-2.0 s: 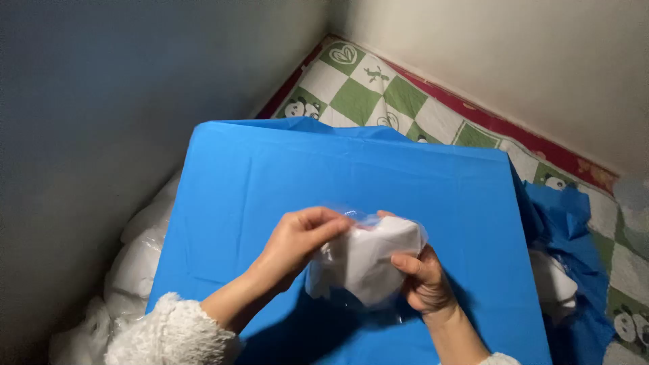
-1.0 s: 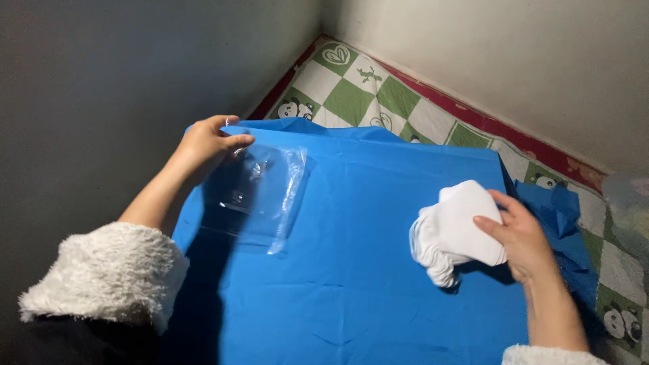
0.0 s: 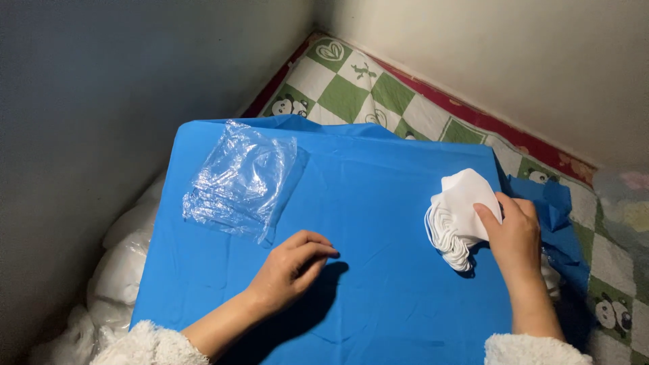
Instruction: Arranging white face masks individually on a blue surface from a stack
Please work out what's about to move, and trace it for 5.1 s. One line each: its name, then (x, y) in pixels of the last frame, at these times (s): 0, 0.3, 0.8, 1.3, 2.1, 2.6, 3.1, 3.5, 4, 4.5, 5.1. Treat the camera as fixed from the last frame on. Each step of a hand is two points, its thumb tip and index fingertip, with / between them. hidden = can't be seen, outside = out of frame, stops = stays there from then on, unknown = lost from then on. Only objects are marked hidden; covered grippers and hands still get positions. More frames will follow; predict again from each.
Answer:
white face mask: hidden (468, 205) (469, 204) (467, 204) (387, 233) (366, 233) stops
left hand: (325, 258)/(335, 253) (322, 259)/(333, 252) (323, 261)/(333, 254) (325, 260)/(334, 255) (345, 242)/(342, 204) (317, 223)/(323, 222) (316, 226)/(321, 215) (326, 225)/(322, 213) stops
right hand: (480, 208)/(498, 193) (479, 211)/(495, 194) (478, 209)/(494, 184) (477, 211)/(496, 183) (420, 233)/(423, 213) (391, 236)/(384, 226) (401, 235)/(393, 220) (475, 224)/(511, 201) (471, 227)/(508, 196) (470, 228)/(499, 190) (471, 227)/(502, 195)

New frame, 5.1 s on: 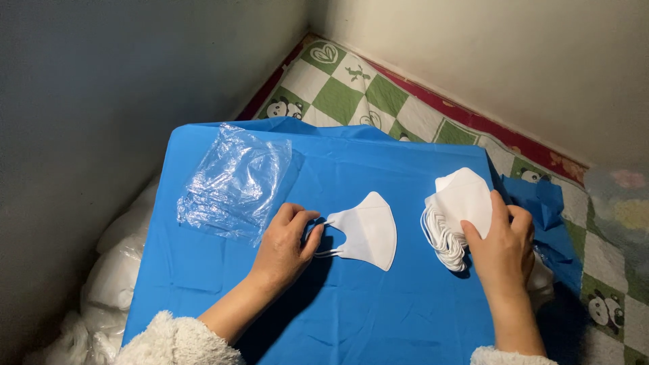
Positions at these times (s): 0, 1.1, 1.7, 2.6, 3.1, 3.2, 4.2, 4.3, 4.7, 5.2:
white face mask: (464, 202) (374, 228) (366, 229) (365, 229) (365, 229) (365, 229) hidden hidden hidden hidden
white face mask: hidden (467, 205) (467, 205) (467, 205) (465, 202) (465, 202) (367, 230) stops
right hand: (466, 226)/(496, 193) (408, 235)/(409, 208) (401, 234)/(384, 226) (470, 224)/(512, 196) (464, 228)/(500, 194) (466, 228)/(499, 195) (395, 246)/(396, 215) (394, 246)/(392, 218) (390, 244)/(385, 223) (474, 222)/(508, 197)

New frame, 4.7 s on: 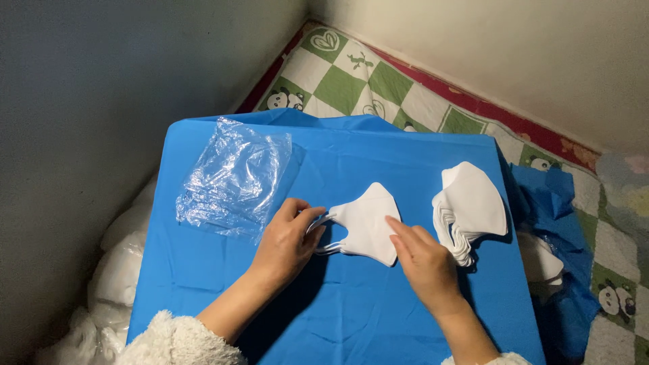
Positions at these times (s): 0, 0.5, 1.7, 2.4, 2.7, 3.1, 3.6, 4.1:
white face mask: (475, 199) (475, 199) (375, 221) (367, 223) (367, 223) (367, 223) (367, 223) hidden
white face mask: hidden hidden (474, 198) (474, 198) (474, 198) (474, 198) (473, 195) (414, 225)
left hand: (320, 227)/(322, 208) (323, 224)/(321, 208) (328, 229)/(330, 200) (320, 228)/(324, 212) (324, 227)/(324, 212) (325, 226)/(323, 207) (325, 227)/(322, 204) (330, 258)/(331, 191)
right hand: (394, 239)/(389, 217) (481, 215)/(517, 188) (405, 234)/(406, 219) (393, 233)/(386, 222) (405, 229)/(398, 217) (473, 217)/(512, 191) (475, 218)/(504, 194) (458, 237)/(468, 220)

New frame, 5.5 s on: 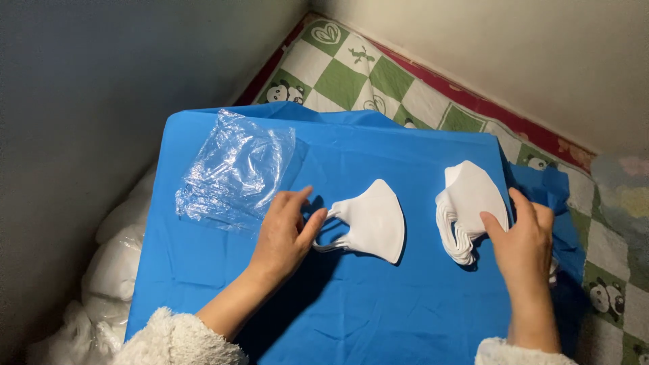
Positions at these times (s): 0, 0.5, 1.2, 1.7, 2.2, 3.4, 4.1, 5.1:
white face mask: (476, 197) (476, 197) (481, 198) (474, 201) (411, 233) (370, 220) stops
white face mask: hidden hidden hidden hidden (477, 198) (477, 198) (477, 198) (434, 230)
left hand: (322, 214)/(312, 188) (305, 200)/(292, 173) (323, 216)/(324, 200) (323, 215)/(325, 200) (338, 248)/(334, 189) (325, 227)/(327, 205) (329, 221)/(326, 203) (335, 239)/(333, 190)
right hand: (484, 217)/(515, 191) (480, 221)/(508, 198) (510, 211)/(515, 193) (502, 210)/(506, 205) (462, 247)/(474, 236) (401, 236)/(394, 216) (476, 217)/(507, 192) (473, 245)/(481, 231)

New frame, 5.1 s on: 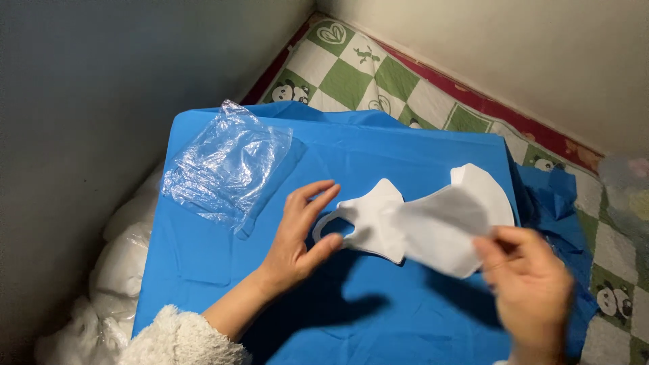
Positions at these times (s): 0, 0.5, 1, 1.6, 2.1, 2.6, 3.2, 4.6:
white face mask: (438, 230) (380, 222) (375, 221) (377, 221) (377, 221) (377, 221) hidden hidden
white face mask: (485, 196) (485, 196) (485, 196) (485, 196) (483, 199) (481, 206) (388, 218) (393, 209)
left hand: (339, 238)/(337, 189) (326, 219)/(333, 199) (324, 219)/(331, 205) (328, 220)/(328, 199) (329, 221)/(329, 200) (334, 225)/(334, 199) (324, 217)/(332, 194) (333, 225)/(333, 201)
right hand: (477, 245)/(486, 231) (409, 234)/(417, 205) (400, 234)/(396, 217) (486, 219)/(517, 193) (481, 222)/(511, 195) (506, 229)/(519, 215) (413, 240)/(424, 207) (481, 219)/(499, 191)

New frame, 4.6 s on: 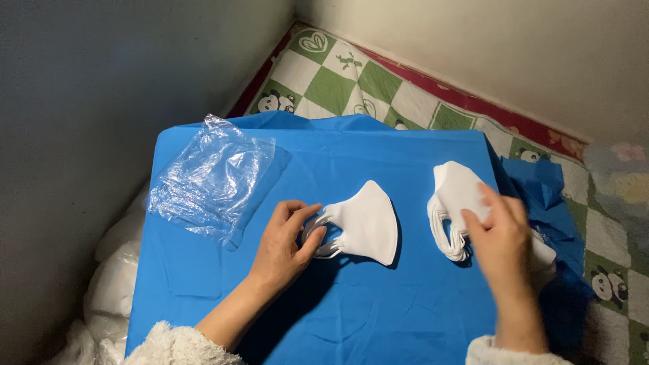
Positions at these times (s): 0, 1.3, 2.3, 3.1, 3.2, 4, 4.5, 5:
white face mask: (462, 196) (387, 232) (364, 223) stops
left hand: (321, 230)/(319, 207) (340, 272)/(318, 197) (315, 226)/(320, 211) stops
right hand: (467, 214)/(481, 185) (424, 248)/(425, 230) (392, 234)/(384, 218) (454, 215)/(490, 193) (454, 215)/(496, 190) (484, 209)/(494, 196) (495, 203)/(491, 186) (495, 205)/(496, 203)

